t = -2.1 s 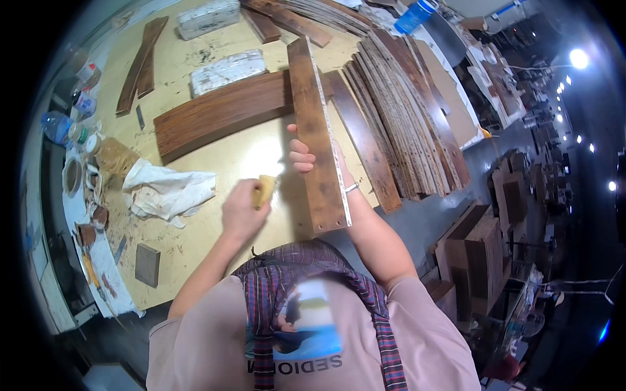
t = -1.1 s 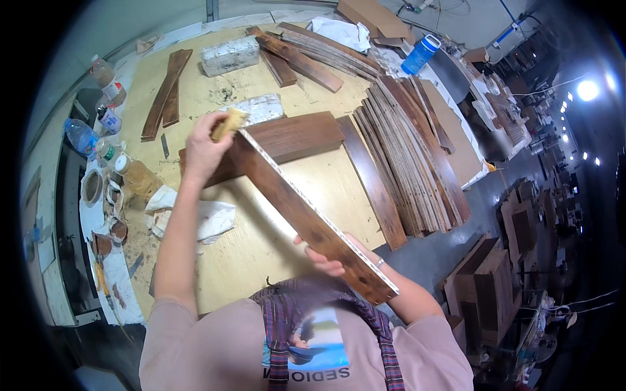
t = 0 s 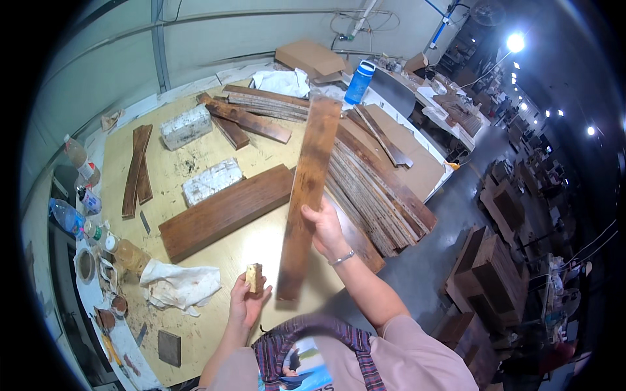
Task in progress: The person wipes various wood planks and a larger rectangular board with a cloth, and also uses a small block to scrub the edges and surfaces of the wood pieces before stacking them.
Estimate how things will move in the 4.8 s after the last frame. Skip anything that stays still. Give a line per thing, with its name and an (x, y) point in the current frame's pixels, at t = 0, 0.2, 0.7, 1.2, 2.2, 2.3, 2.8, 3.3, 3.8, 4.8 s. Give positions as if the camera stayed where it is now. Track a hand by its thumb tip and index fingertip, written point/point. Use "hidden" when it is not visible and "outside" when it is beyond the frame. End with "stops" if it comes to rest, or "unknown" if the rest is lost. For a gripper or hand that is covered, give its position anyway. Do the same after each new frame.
yellow sponge block: (254, 279) (243, 275) (244, 243) (196, 226) (199, 283) (198, 284) (174, 291) (153, 295) (170, 295) (168, 245)
brown wood plank: (308, 195) (311, 199) (293, 239) (284, 262) (333, 210) (329, 208) (341, 211) stops
brown wood plank: hidden hidden hidden hidden hidden hidden hidden (228, 245) (223, 254) (252, 253)
stack of brown wood planks: (230, 210) (230, 210) (230, 210) (230, 210) (230, 210) (230, 210) (223, 205) (209, 227) (215, 236) (215, 236)
left hand: (248, 283)/(250, 270) (238, 279)/(239, 267) (250, 257)/(240, 241) (199, 236)/(190, 224) (200, 289)/(193, 282) (198, 289)/(191, 283) (176, 298)/(169, 291) (155, 300)/(149, 295) (170, 302)/(163, 294) (174, 258)/(160, 246)
right hand: (303, 206)/(303, 189) (307, 215)/(306, 198) (304, 259)/(301, 235) (294, 279)/(294, 250) (328, 219)/(335, 199) (320, 217)/(324, 195) (264, 217)/(242, 181) (258, 234)/(232, 201) (255, 251)/(244, 239) (297, 265)/(300, 271)

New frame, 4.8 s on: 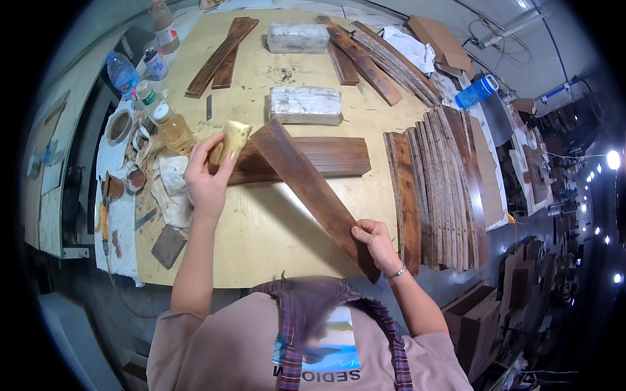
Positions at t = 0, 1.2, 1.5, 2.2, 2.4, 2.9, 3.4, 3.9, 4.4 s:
yellow sponge block: (231, 143) (340, 218) (316, 263) (374, 232) (355, 172) (273, 102) (301, 165) (282, 189) (276, 208)
brown wood plank: (313, 194) (389, 155) (394, 168) (351, 185) (349, 203) (332, 230) (424, 195) (411, 191) (410, 200)
left hand: (230, 158)/(221, 139) (326, 237)/(336, 223) (307, 265)/(317, 252) (357, 232)/(368, 217) (341, 182)/(348, 165) (260, 106)/(265, 96) (293, 172)/(298, 161) (275, 194)/(277, 184) (267, 212)/(271, 202)
right hand: (352, 229)/(351, 236) (395, 155)/(386, 155) (396, 156)/(383, 156) (362, 181)/(331, 180) (343, 202)/(327, 214) (348, 250)/(327, 258) (430, 210)/(412, 193) (400, 185)/(423, 172) (373, 182)/(384, 168)

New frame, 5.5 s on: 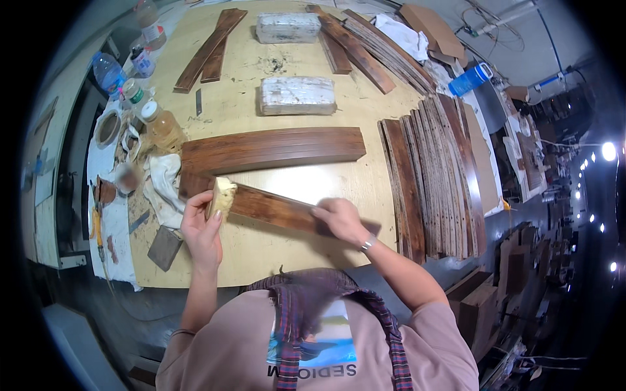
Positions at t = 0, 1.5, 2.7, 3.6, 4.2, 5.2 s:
yellow sponge block: (222, 198) (286, 129) (307, 118) (271, 156) (293, 209) (249, 205)
brown wood plank: (279, 211) (333, 192) (344, 202) (406, 190) (410, 170) (407, 188)
left hand: (223, 214)/(213, 194) (284, 145)/(281, 130) (306, 128)/(305, 114) (265, 158)/(268, 150) (283, 212)/(290, 200) (237, 205)/(246, 195)
right hand: (312, 208)/(318, 213) (360, 230)/(359, 240) (350, 218)/(339, 238) (457, 208)/(420, 192) (396, 178)/(415, 164) (335, 165)/(351, 157)

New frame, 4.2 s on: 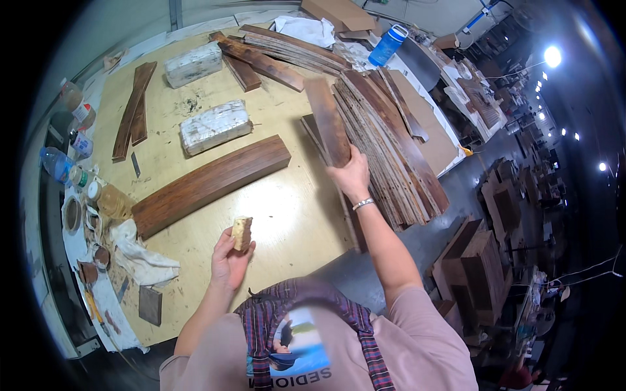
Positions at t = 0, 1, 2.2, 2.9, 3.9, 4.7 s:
yellow sponge block: (242, 234) (205, 243) (207, 266) (247, 246) (247, 246) (284, 164)
brown wood plank: (340, 156) (345, 178) stops
brown wood plank: hidden (215, 194) (234, 252) (223, 250) (328, 143) (338, 152)
left hand: (233, 239)/(236, 226) (193, 247)/(199, 235) (215, 269)/(208, 257) (257, 267)/(240, 253) (262, 199)/(261, 193) (284, 177)/(283, 154)
right hand: (328, 169)/(345, 148) (270, 178)/(282, 165) (306, 239)/(301, 237) (261, 246)/(271, 247) (345, 210)/(342, 210) (350, 204)/(348, 192)

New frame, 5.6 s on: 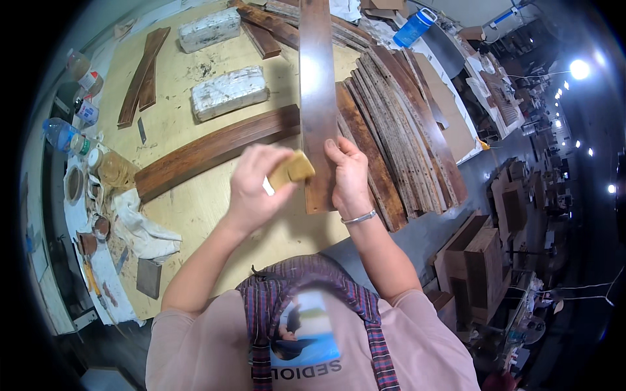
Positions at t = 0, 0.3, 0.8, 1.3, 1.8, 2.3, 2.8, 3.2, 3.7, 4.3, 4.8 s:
yellow sponge block: (290, 171) (301, 230) (288, 193) (254, 159) (266, 170) (175, 129) (258, 184) (203, 151) (181, 145) (275, 236) (301, 230)
brown wood plank: (318, 108) (327, 110) (297, 126) (294, 127) (274, 146) (294, 147) (285, 177) (285, 187) (287, 183) (345, 117) (314, 145)
left hand: (290, 190)/(290, 159) (294, 240)/(303, 219) (278, 200)/(285, 180) (253, 161)/(254, 144) (266, 179)/(263, 155) (175, 142)/(167, 119) (258, 201)/(257, 188) (205, 163)/(198, 145) (186, 149)/(180, 134) (269, 244)/(277, 232) (296, 246)/(299, 221)
right hand: (327, 140)/(320, 135) (333, 144)/(328, 139) (314, 163)/(308, 158) (316, 174)/(311, 166) (307, 194)/(300, 192) (334, 223)/(331, 214) (321, 214)/(322, 212) (329, 228)/(333, 223) (335, 225)/(339, 225) (356, 108)/(350, 106) (307, 126)/(295, 132)

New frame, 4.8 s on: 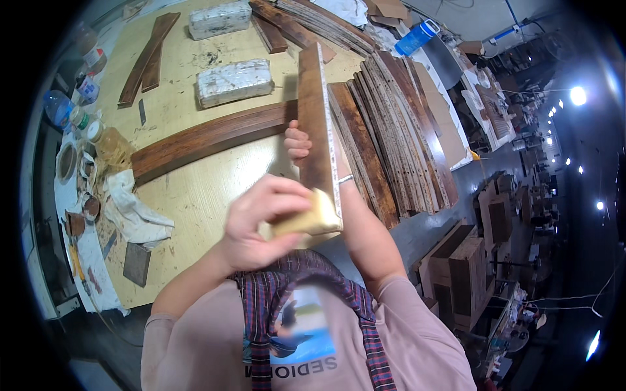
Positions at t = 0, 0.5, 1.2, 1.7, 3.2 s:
yellow sponge block: (305, 217) (256, 110) (206, 180) (230, 202) (247, 215)
brown wood plank: (318, 139) (286, 166) (337, 152) (361, 148) (361, 148)
brown wood plank: hidden hidden hidden (219, 144) (224, 216)
left hand: (300, 233)/(306, 206) (256, 116)/(254, 97) (210, 185)/(206, 174) (234, 209)/(229, 198) (253, 224)/(243, 208)
right hand: (311, 120)/(299, 124) (279, 164)/(269, 181) (336, 180)/(351, 161) (328, 148)/(336, 127) (285, 225)/(297, 227)

